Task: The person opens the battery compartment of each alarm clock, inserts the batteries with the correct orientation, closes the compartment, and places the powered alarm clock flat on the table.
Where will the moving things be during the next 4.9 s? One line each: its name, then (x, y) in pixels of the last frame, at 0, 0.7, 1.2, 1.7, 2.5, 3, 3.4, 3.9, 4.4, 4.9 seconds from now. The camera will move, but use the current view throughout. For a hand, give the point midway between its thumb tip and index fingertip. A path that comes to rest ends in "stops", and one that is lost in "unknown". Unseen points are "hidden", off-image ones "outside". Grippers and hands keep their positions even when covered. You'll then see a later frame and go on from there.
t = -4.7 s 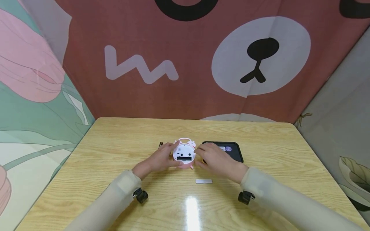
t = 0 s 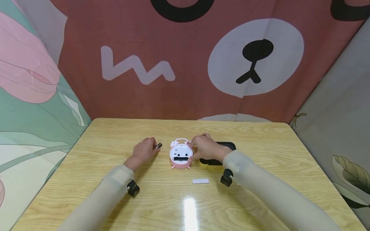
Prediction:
black AA battery: (158, 146) (156, 145) (157, 143) (162, 143) (171, 144) (177, 148) (180, 151) (181, 153) (183, 155) (183, 156)
left hand: (159, 149) (155, 149) (157, 146) (163, 145) (172, 147) (178, 151) (181, 154) (182, 156) (183, 158) (182, 159)

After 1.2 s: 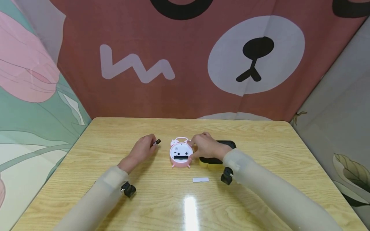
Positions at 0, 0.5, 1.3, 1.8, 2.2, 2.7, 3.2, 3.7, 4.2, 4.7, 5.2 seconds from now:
black AA battery: (157, 142) (161, 142) (171, 143) (177, 147) (180, 150) (181, 152) (183, 154) (183, 155) (184, 156) (184, 156) hidden
left hand: (157, 145) (163, 144) (172, 146) (178, 150) (181, 153) (182, 155) (183, 156) (183, 158) (182, 158) (184, 157) (184, 153)

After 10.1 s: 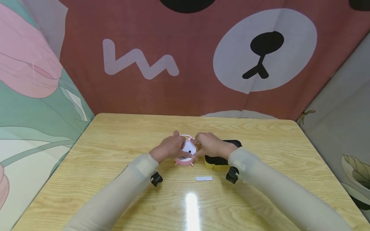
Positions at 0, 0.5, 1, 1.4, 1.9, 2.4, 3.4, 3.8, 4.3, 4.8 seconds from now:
left hand: (188, 154) (188, 154) (188, 153) (187, 153) (185, 148) stops
right hand: (195, 154) (195, 153) (195, 153) (194, 153) (194, 153) (196, 154) (195, 155) (193, 153) (193, 150) (196, 169)

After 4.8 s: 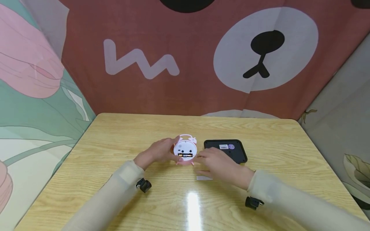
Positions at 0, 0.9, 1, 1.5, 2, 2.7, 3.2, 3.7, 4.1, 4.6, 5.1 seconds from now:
white battery cover: (204, 178) (200, 178) (200, 178) (199, 178) (197, 176) (194, 158) (184, 151) (180, 153) stops
right hand: (197, 169) (209, 179) (209, 179) (208, 178) (207, 175) (204, 158) (194, 156) (189, 157) (188, 156) (188, 156) (183, 160)

